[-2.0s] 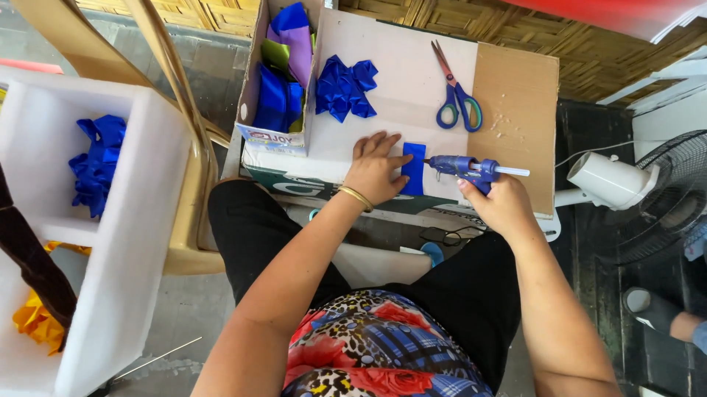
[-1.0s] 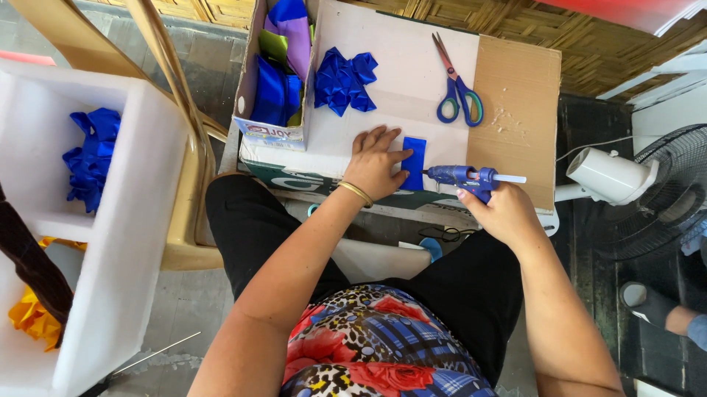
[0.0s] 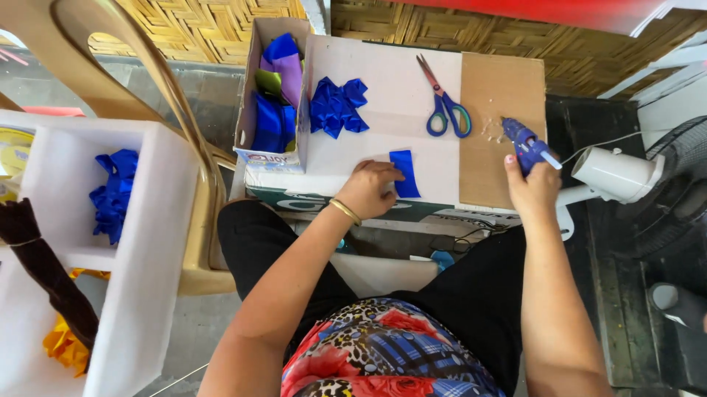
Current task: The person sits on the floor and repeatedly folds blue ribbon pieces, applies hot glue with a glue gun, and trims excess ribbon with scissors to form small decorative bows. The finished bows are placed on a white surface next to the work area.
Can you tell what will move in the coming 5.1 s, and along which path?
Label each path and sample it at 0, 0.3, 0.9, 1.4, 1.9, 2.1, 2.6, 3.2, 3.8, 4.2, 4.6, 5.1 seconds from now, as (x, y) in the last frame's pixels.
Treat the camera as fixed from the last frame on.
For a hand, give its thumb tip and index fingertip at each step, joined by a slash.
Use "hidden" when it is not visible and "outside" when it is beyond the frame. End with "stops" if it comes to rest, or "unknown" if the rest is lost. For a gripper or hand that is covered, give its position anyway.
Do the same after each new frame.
left hand: (392, 195)/(404, 179) (403, 189)/(402, 183) (405, 186)/(398, 183) (404, 184)/(399, 180) (403, 185)/(398, 157) (405, 185)/(405, 150) (408, 185)/(411, 169) (408, 189)/(411, 174) stops
right hand: (508, 157)/(536, 157) (467, 206)/(465, 198) (409, 214)/(412, 196) (409, 213)/(413, 191) (416, 158)/(412, 145) (420, 159)/(415, 154) (425, 165)/(421, 167) (422, 204)/(418, 185) (420, 191)/(422, 188) (416, 190)/(423, 185) (414, 195)/(414, 188) (420, 170)/(424, 164)

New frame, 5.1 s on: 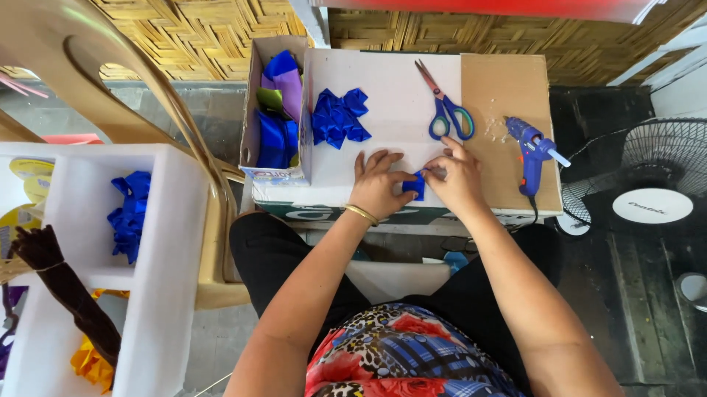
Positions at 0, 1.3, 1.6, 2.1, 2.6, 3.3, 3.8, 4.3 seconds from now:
blue satin ribbon piece: (414, 186) (414, 186) (427, 200) (456, 261) (456, 271) (414, 196) hidden hidden
left hand: (412, 197)/(415, 179) (409, 182)/(407, 175) (411, 203)/(407, 202) (459, 256)/(454, 253) (460, 262)/(449, 264) (407, 193)/(405, 197) (344, 120)/(347, 123) (288, 138)/(269, 142)
right hand: (424, 174)/(427, 169) (436, 187)/(427, 182) (441, 211)/(442, 193) (461, 266)/(455, 264) (462, 270)/(452, 262) (474, 223)/(469, 221) (536, 212)/(528, 207) (589, 183)/(562, 192)

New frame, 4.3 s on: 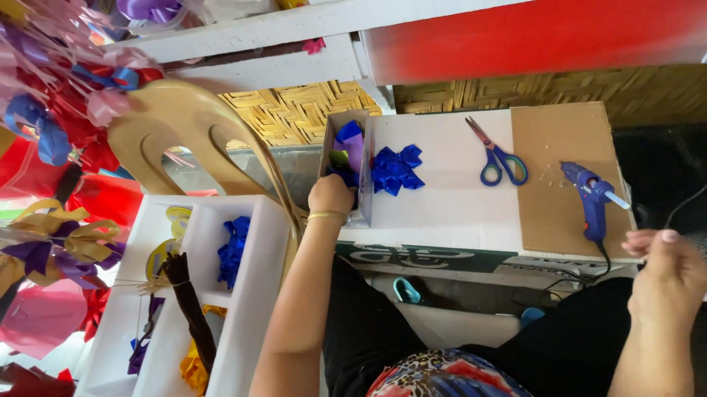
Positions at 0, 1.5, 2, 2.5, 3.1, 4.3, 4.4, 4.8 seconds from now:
blue hot glue gun: (591, 192) (601, 193) (522, 225) (514, 220) (515, 230) (583, 198) stops
left hand: (355, 189)/(340, 193) (465, 230)/(466, 227) (463, 238)/(465, 217) (463, 237)/(465, 217) (463, 238)/(465, 218) (458, 246)/(463, 239) (459, 243)/(462, 240) (467, 241)/(461, 237)
right hand: (665, 229)/(634, 238) (581, 204)/(597, 203) (512, 239)/(527, 233) (503, 232)/(521, 236) (504, 246)/(523, 242) (581, 224)/(630, 195) (593, 236)/(642, 215) (473, 268)/(474, 254)

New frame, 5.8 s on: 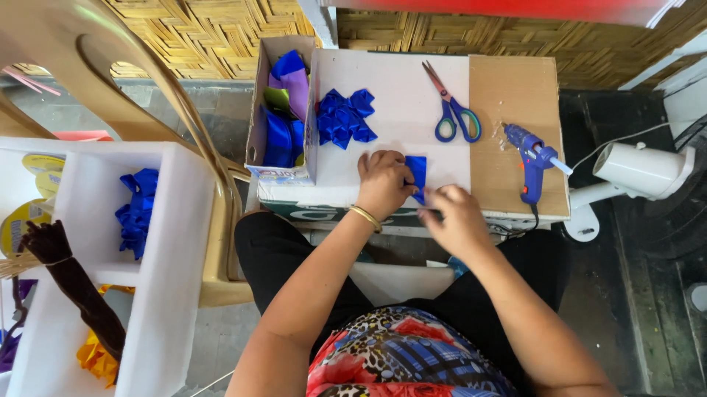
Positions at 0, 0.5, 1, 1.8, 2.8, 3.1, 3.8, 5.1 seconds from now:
left hand: (412, 191)/(409, 183) (413, 192)/(406, 156) (416, 190)/(417, 171) stops
right hand: (422, 213)/(422, 193) (422, 161)/(419, 156) (430, 167)/(428, 168) (438, 184)/(431, 175) (423, 189)/(428, 183) (422, 191)/(423, 189) (425, 171)/(430, 163) (434, 165)/(438, 149)

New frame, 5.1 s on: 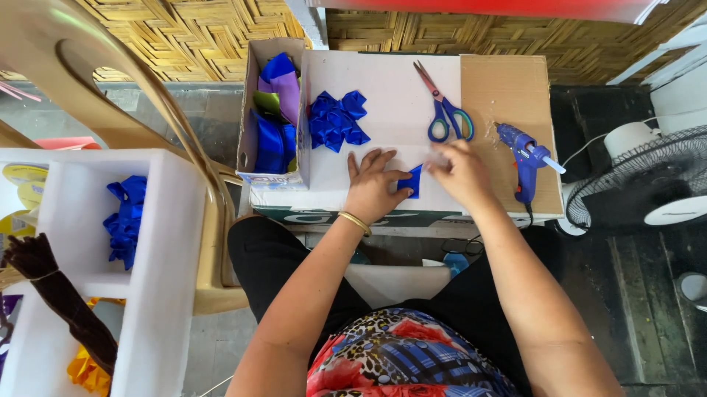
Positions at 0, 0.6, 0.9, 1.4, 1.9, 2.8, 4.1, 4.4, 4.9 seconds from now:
blue satin ribbon piece: (411, 183) (409, 185) (409, 185) (408, 185) (407, 184) (456, 280) (456, 293) (458, 303) (441, 289)
left hand: (408, 193)/(409, 177) (408, 192)/(404, 177) (407, 192)/(404, 177) (407, 193)/(404, 177) (405, 189)/(401, 182) (455, 272)/(448, 269) (468, 290)/(459, 286) (473, 303)/(458, 303) (440, 288)/(431, 282)
right hand: (427, 167)/(431, 150) (423, 178)/(420, 173) (423, 185)/(418, 181) (426, 197)/(417, 190) (469, 181)/(473, 176) (454, 276)/(452, 272) (467, 288)/(458, 288) (463, 296)/(464, 301) (454, 286)/(451, 293)

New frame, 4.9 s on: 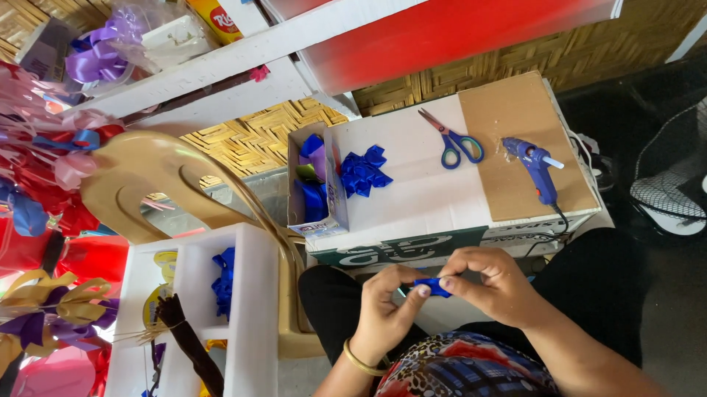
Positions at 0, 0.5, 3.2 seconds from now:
blue satin ribbon piece: (432, 287) (375, 241) hidden
left hand: (428, 284)/(426, 283) (366, 240)/(366, 227) unknown
right hand: (441, 282)/(442, 289) (504, 267)/(506, 290) unknown

